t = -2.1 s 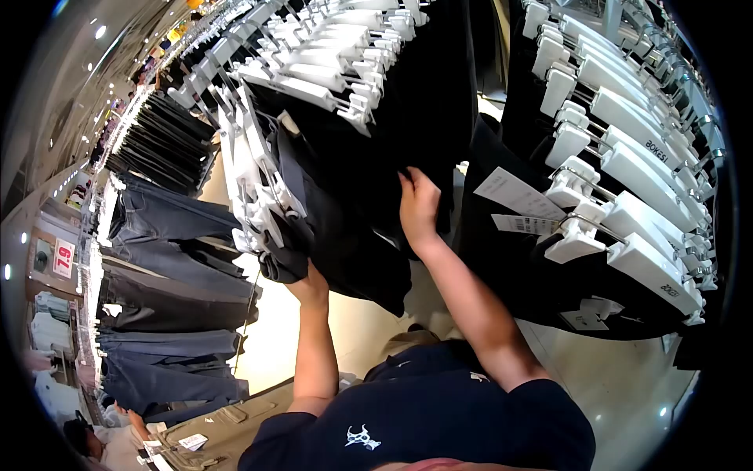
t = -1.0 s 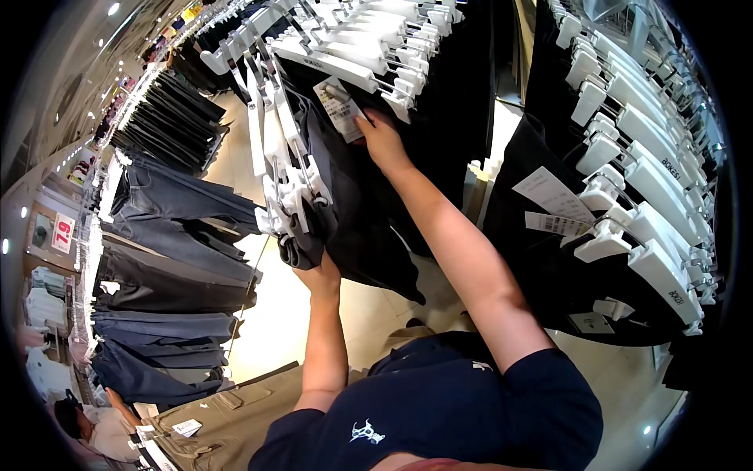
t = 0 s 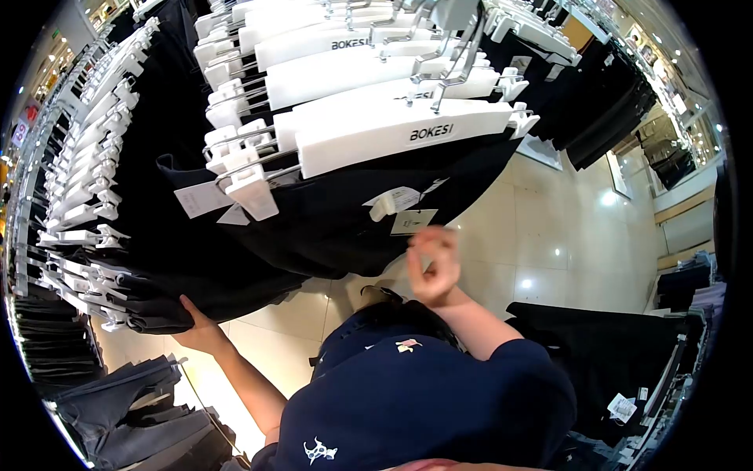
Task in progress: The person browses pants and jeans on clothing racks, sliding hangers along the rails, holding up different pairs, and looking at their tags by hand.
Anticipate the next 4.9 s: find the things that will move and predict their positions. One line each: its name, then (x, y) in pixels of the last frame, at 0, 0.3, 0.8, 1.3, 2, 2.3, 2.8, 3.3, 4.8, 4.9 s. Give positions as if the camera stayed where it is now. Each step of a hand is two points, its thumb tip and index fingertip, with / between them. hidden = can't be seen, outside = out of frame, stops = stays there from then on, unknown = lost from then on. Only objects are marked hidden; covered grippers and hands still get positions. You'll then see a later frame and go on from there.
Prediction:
black pants on white BOKESI hanger: (347, 224) (347, 224) (368, 220) (378, 228) (364, 230) (360, 228) (360, 228) (409, 236) (566, 154) (564, 149)
left hand: (181, 294)/(163, 302) (222, 310)/(190, 326) (356, 242)/(349, 236) (282, 267)/(244, 261) (254, 237)/(255, 234) (300, 263)/(288, 255) (339, 283)/(340, 285) (362, 186)/(361, 134) (605, 80)/(603, 57) (597, 71)/(592, 50)
right hand: (410, 250)/(414, 244) (448, 192)/(499, 169) (485, 179)/(473, 170) (495, 175)/(470, 167) (451, 199)/(455, 213) (451, 248)/(451, 239) (456, 298)/(449, 295) (448, 243)/(453, 217) (608, 164)/(603, 155) (603, 152)/(600, 146)

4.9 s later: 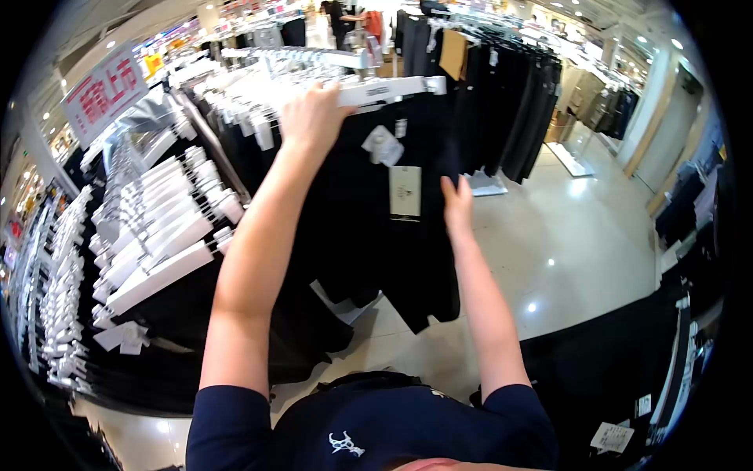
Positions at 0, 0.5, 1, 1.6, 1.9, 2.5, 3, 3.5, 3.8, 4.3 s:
black pants on white BOKESI hanger: (382, 206) (349, 204) (361, 207) (379, 227) (379, 227) hidden hidden hidden hidden hidden
black pants on black hanger: (600, 371) (600, 371) (600, 371) (600, 371) (600, 371) (595, 401) (598, 397) (607, 393) (614, 391) (612, 386)
left hand: (352, 108)/(338, 89) (322, 126)/(307, 117) (317, 125)/(301, 110) (422, 268)/(426, 268) (482, 345)/(481, 349) (530, 415)/(538, 400) (532, 412)/(524, 413) (534, 407)/(542, 395) (517, 423)/(541, 419) (566, 404)/(551, 397)
right hand: (444, 177)/(445, 170) (401, 190)/(401, 181) (403, 291)/(403, 281) (440, 400)/(438, 397) (473, 429)/(482, 431) (538, 459)/(536, 458) (529, 445)/(520, 446) (534, 443)/(529, 438) (540, 417)/(539, 411) outside

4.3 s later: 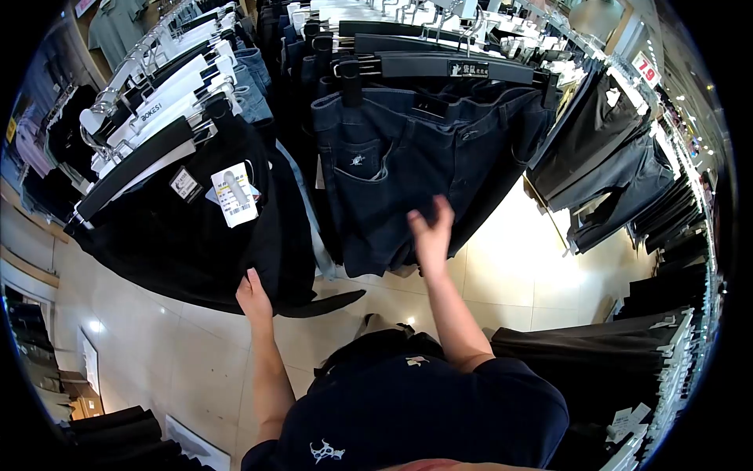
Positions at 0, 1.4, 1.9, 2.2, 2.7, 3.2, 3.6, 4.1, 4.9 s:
black pants on black hanger: (194, 235) (185, 252) stops
dark blue jeans on black hanger: (418, 171) (421, 183) (421, 183) (420, 181) (423, 186) (432, 183) (445, 181) (425, 182) (399, 167)
left hand: (248, 268)/(256, 285) (365, 213)/(334, 185) (327, 226)/(323, 193) (331, 232)/(325, 206) (330, 240)/(336, 232) (384, 189)/(362, 132) (340, 146)/(373, 139) (289, 155)/(296, 135) (251, 225)/(225, 212)
right hand: (413, 214)/(437, 196) (434, 195)/(427, 193) (436, 194)/(428, 188) (439, 191)/(429, 183) (444, 184)/(436, 180) (478, 181)/(472, 164) (505, 182)/(497, 157) (483, 175)/(477, 157) (405, 188)/(405, 163)

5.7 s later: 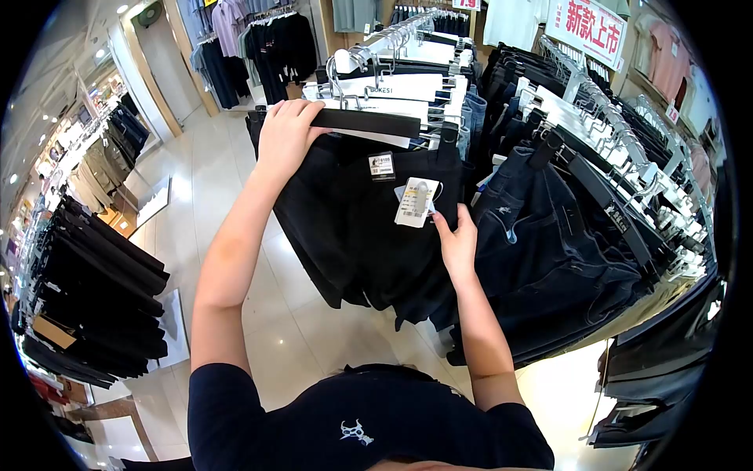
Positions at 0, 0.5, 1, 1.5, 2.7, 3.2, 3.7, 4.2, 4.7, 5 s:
black pants on black hanger: (359, 218) (356, 215) (341, 265) (333, 331) (467, 342) (536, 359) (587, 383) (627, 379) (636, 347) (642, 348)
left hand: (325, 128)/(321, 104) (316, 112)/(310, 89) (271, 226)/(254, 205) (283, 289)/(258, 269) (459, 292)/(454, 257) (559, 314)/(560, 292) (627, 359)/(635, 347) (635, 352)/(643, 343) (640, 336)/(647, 322) (649, 335)/(656, 328)
right hand: (436, 213)/(445, 206) (441, 196)/(437, 196) (416, 293)/(419, 277) (425, 335)/(427, 329) (482, 416)/(476, 419) (542, 424)/(536, 423) (554, 446)/(544, 446) (634, 396)/(638, 390) (671, 306)/(671, 300) (684, 315)/(679, 307)

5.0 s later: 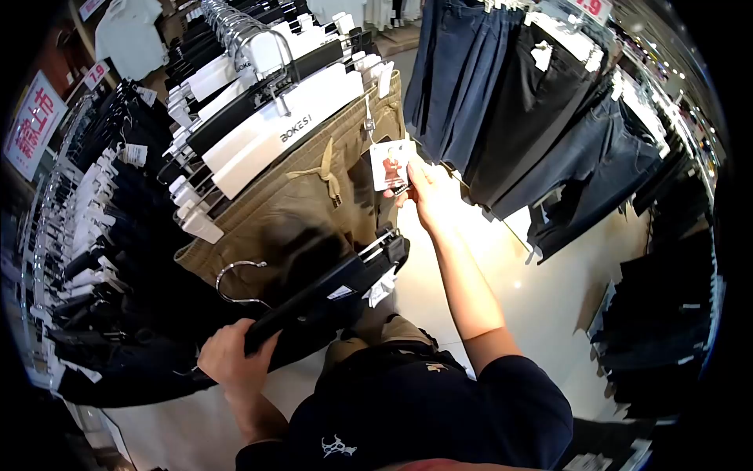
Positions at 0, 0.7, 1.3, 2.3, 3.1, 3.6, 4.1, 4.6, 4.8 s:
black pants on black hanger: (324, 312) (372, 280) (342, 282) (289, 344) outside outside (86, 427) (69, 404) (70, 406)
hang tags of khaki drawstring pants: (392, 165) (400, 157) (382, 160) (371, 156) (371, 156) hidden hidden hidden hidden
left hand: (271, 326)/(252, 326) (314, 312)/(292, 322) (290, 312)/(264, 319) (256, 367)/(236, 371) outside outside unknown
right hand: (409, 162)/(388, 160) (418, 170)/(424, 149) (394, 170)/(394, 173) (359, 289)/(332, 265) (209, 449)/(200, 440) (145, 444)/(143, 441) (70, 390)/(73, 389) (57, 362)/(59, 360) (64, 359)/(64, 354)

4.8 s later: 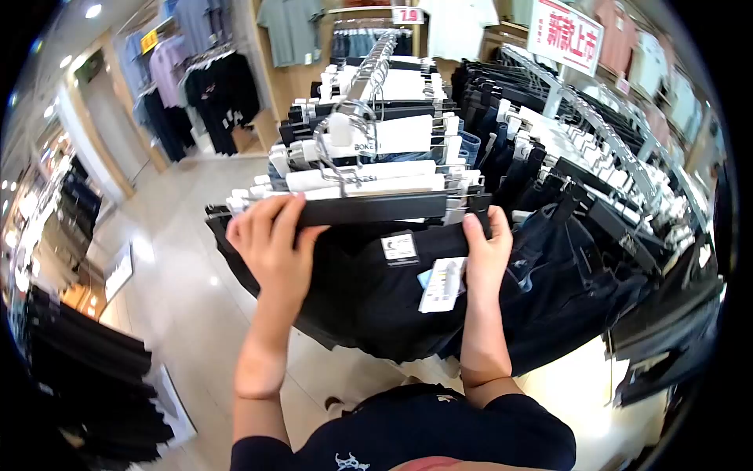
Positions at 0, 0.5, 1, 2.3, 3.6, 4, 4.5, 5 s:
black pants on black hanger: (365, 283) (266, 274) (245, 278) (255, 274) (240, 269) (229, 264) (232, 269) (230, 260)
bunch of black pants and jeans on hangers: (365, 179) (365, 179) (342, 272) (327, 262) (314, 263) (323, 291) (331, 292) (344, 285)
light blue jeans on white hanger: hidden hidden (232, 190) (267, 191) (312, 212) (293, 209) (217, 175) (236, 176)
left hand: (318, 225)/(299, 198) (241, 256)/(240, 235) (241, 323)/(249, 302) (265, 179)/(280, 167) (300, 207)/(302, 206) (294, 192)/(296, 196) (241, 157)/(279, 158) (256, 216)/(278, 166)
right hand: (461, 217)/(470, 213) (374, 277)/(437, 274) (250, 259)/(241, 194) (215, 260)/(258, 226) (209, 252)/(263, 223) (203, 233)/(257, 218) (201, 252)/(260, 222) (199, 237)/(256, 215)

